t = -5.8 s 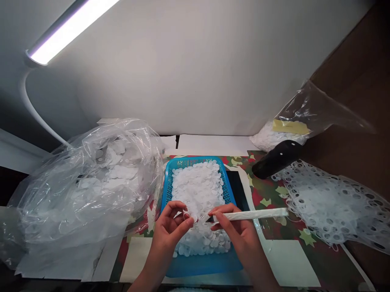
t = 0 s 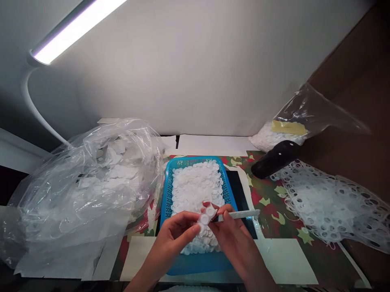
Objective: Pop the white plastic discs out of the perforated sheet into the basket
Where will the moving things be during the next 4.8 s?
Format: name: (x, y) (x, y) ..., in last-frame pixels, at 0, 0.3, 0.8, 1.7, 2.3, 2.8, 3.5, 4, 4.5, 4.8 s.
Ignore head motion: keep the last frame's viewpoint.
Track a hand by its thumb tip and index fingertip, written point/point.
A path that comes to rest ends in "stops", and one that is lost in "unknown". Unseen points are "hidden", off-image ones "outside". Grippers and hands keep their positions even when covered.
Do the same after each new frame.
white-handled craft knife: (235, 215) (239, 215) (229, 218) (231, 221) (234, 226) (254, 239) (251, 238) (250, 255) (249, 248) (254, 241)
perforated white plastic sheet piece: (206, 218) (203, 217) (202, 218) (200, 230) (201, 229) (196, 221) (197, 226) (198, 223) stops
left hand: (201, 225)/(204, 222) (194, 220)/(196, 221) (193, 224)/(202, 221) (201, 225)/(203, 223) (201, 224)/(199, 227) (197, 221)/(180, 221) (199, 225)/(182, 224) (202, 229)/(186, 229) (199, 236)/(182, 235) (197, 225)/(188, 223)
right hand: (226, 211)/(220, 218) (217, 213)/(210, 217) (214, 216)/(211, 223) (213, 220)/(209, 227) (210, 229)/(208, 239) (219, 224)/(212, 224) (220, 224)/(212, 224) (210, 230)/(204, 226) (221, 222)/(214, 215) (218, 223)/(211, 219)

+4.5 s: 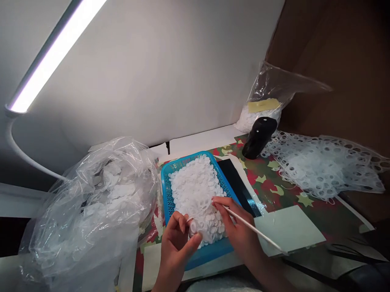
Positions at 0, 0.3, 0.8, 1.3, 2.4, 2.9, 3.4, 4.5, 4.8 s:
white-handled craft knife: (247, 225) (249, 217) (247, 243) (243, 254) (258, 237) (245, 243) (240, 242) (255, 237) (243, 232)
perforated white plastic sheet piece: (200, 217) (200, 216) (200, 220) (199, 227) (201, 210) (197, 217) (197, 221) stops
left hand: (198, 226)/(185, 231) (198, 218)/(189, 218) (198, 219)/(192, 220) (197, 219)/(190, 219) (196, 218)/(188, 212) (194, 216)/(184, 211) (194, 219)/(186, 215) (190, 215)/(182, 215) (191, 216)/(184, 215)
right hand: (218, 209)/(211, 204) (215, 210)/(208, 209) (206, 218)/(204, 224) (205, 218)/(203, 224) (234, 204)/(215, 198) (209, 224)/(208, 226) (207, 226)/(205, 227) (213, 223)/(212, 224) (207, 219)/(207, 219)

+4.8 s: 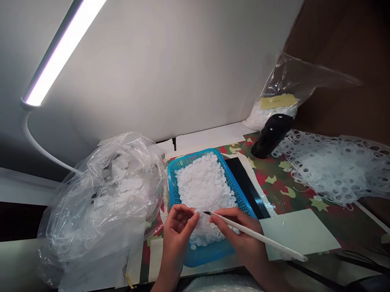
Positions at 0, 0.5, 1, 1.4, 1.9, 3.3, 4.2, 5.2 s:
white-handled craft knife: (252, 234) (251, 231) (253, 234) (248, 233) (247, 231) (230, 168) (214, 166) (219, 172)
perforated white plastic sheet piece: (203, 221) (202, 220) (202, 220) (200, 220) (200, 221) (192, 176) (189, 180) (192, 183)
left hand: (198, 214)/(190, 212) (197, 213)/(190, 212) (197, 213)/(190, 213) (196, 214)/(188, 213) (196, 215)/(189, 214) (189, 168)/(183, 164) (184, 178)/(181, 164) (187, 180)/(188, 169)
right hand: (214, 218)/(214, 218) (214, 220)/(212, 221) (212, 222)/(210, 222) (211, 223)/(210, 223) (212, 220)/(213, 224) (203, 171)/(204, 171) (195, 168)/(195, 170) (193, 169)/(194, 173)

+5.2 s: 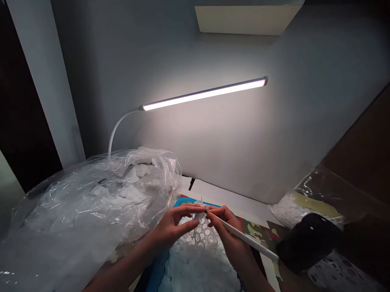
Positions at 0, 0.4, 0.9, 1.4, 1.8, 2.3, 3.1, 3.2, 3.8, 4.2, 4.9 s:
white-handled craft knife: (241, 236) (236, 244) (237, 246) (255, 239) (247, 231) (244, 229) (238, 227) (238, 227) (236, 229) (237, 230) (238, 232)
perforated white plastic sheet piece: (203, 229) (199, 229) (200, 231) (212, 221) (206, 223) (205, 223) (203, 227) (204, 228) (198, 228) stops
left hand: (200, 220)/(206, 210) (198, 213)/(198, 211) (201, 217)/(195, 212) (195, 217)/(194, 209) (195, 216)/(198, 224) (204, 242)/(206, 242) (203, 225)/(199, 217) (205, 226)/(204, 222) (200, 215)/(202, 218) (197, 211)/(197, 217) (197, 210)/(197, 216)
right hand: (213, 213)/(210, 219) (209, 219)/(205, 224) (210, 217)/(207, 219) (227, 211)/(225, 214) (219, 212)/(219, 222) (218, 214)/(217, 222) (216, 217)/(214, 223) (215, 216)/(212, 222) (213, 219)/(209, 222) (213, 218)/(209, 224) (214, 218)/(213, 225)

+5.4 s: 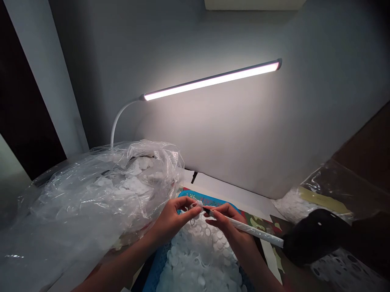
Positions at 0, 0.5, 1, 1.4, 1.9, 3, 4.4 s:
white-handled craft knife: (242, 226) (242, 228) (242, 229) (240, 228) (243, 230) (243, 236) (240, 243)
right hand: (216, 211)/(214, 217) (215, 213)/(213, 218) (215, 212)/(212, 217) (213, 214)/(210, 219) (215, 212)/(212, 217) (214, 215)/(210, 219) (208, 219)/(205, 223)

